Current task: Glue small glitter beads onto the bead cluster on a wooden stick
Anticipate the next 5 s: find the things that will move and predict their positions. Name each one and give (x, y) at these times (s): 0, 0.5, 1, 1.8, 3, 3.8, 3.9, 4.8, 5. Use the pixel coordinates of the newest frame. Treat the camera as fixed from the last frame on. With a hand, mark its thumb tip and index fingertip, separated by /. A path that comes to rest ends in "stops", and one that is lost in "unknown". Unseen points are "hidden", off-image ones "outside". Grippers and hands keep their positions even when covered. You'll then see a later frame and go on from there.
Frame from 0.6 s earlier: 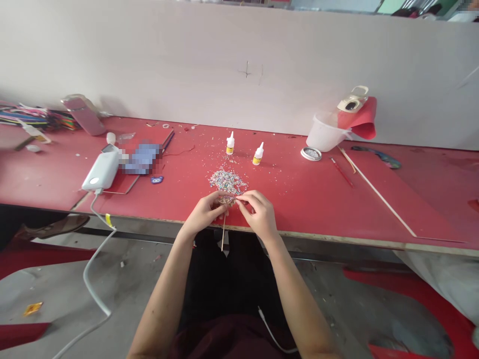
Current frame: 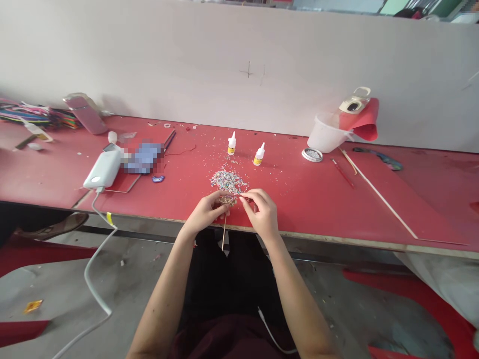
right hand: (244, 200)/(240, 197) (242, 200)/(240, 201) (242, 200)/(240, 198) (241, 201)/(238, 199) (242, 202)/(239, 201) (243, 200)/(242, 200) (244, 199)/(243, 198) (236, 198)/(241, 207) (236, 198)/(241, 207)

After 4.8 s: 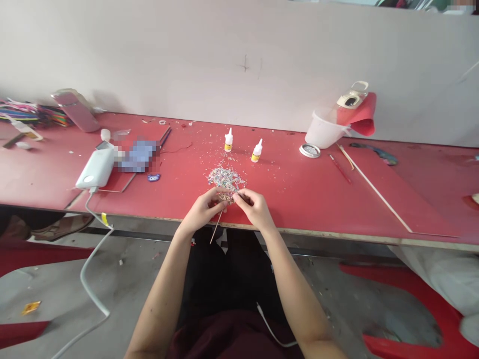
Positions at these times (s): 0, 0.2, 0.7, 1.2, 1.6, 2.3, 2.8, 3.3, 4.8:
right hand: (233, 196)/(239, 205) (233, 195)/(239, 205) (234, 195)/(239, 205) (235, 195)/(236, 198) stops

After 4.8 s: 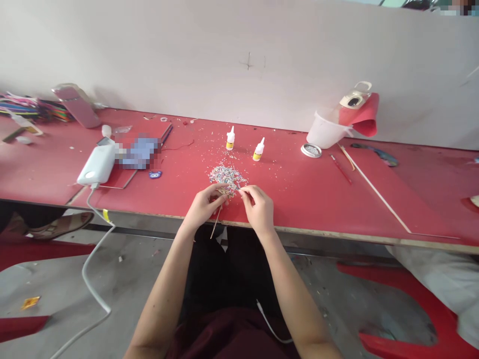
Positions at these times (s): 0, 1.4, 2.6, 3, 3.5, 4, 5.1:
thin metal tweezers: (243, 190) (240, 193) (249, 181) stops
right hand: (242, 191)/(239, 193) (237, 195)/(234, 194) (247, 181)/(246, 183) (245, 181)/(244, 184) (246, 181)/(244, 182) stops

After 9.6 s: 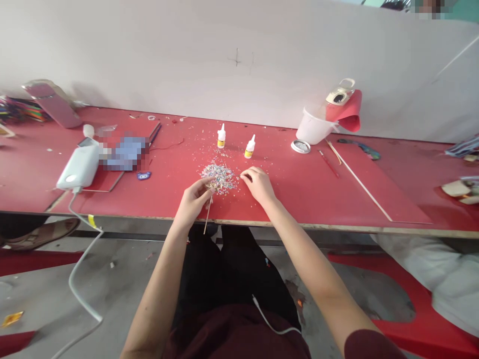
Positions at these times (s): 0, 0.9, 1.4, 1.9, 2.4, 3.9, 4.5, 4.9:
thin metal tweezers: (245, 177) (246, 176) (249, 175) (249, 176) (249, 176) (249, 175) (224, 179) (224, 183)
left hand: (216, 188)/(217, 179) (215, 188)/(217, 178) (215, 188)/(217, 179) (215, 188)/(217, 179) (215, 188)/(217, 179) (215, 188)/(217, 178) (215, 186)/(218, 189) (215, 185)/(217, 191)
right hand: (242, 176)/(241, 179) (243, 175)/(241, 179) (248, 174)/(246, 177) (247, 174)/(245, 177) (247, 174)/(245, 178) (248, 174)/(245, 177) (232, 184)/(226, 184) (230, 189)/(222, 187)

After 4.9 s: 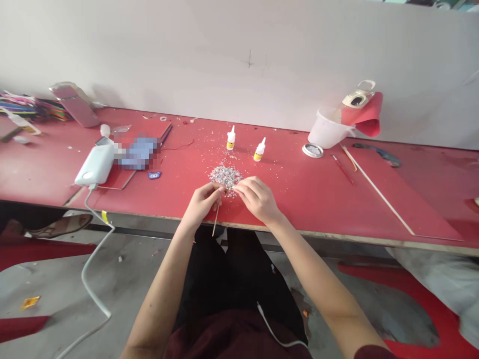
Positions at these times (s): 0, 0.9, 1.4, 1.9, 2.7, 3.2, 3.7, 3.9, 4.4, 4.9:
thin metal tweezers: (238, 189) (258, 183) (252, 183) (252, 183) (252, 183) (252, 183) (252, 183) (252, 183) (252, 183) hidden
white glue bottle with yellow label: (260, 151) (260, 151) (260, 151) (260, 151) (260, 148) (249, 168) (262, 149) (252, 163) (256, 157) (251, 166)
right hand: (239, 192)/(231, 190) (256, 181)/(257, 184) (262, 163)/(264, 163) (255, 166)/(255, 169) (255, 155)/(259, 151) (251, 175)/(250, 165) (265, 152)/(260, 158) (252, 162)/(254, 159) (259, 153)/(258, 153) (254, 155)/(254, 168)

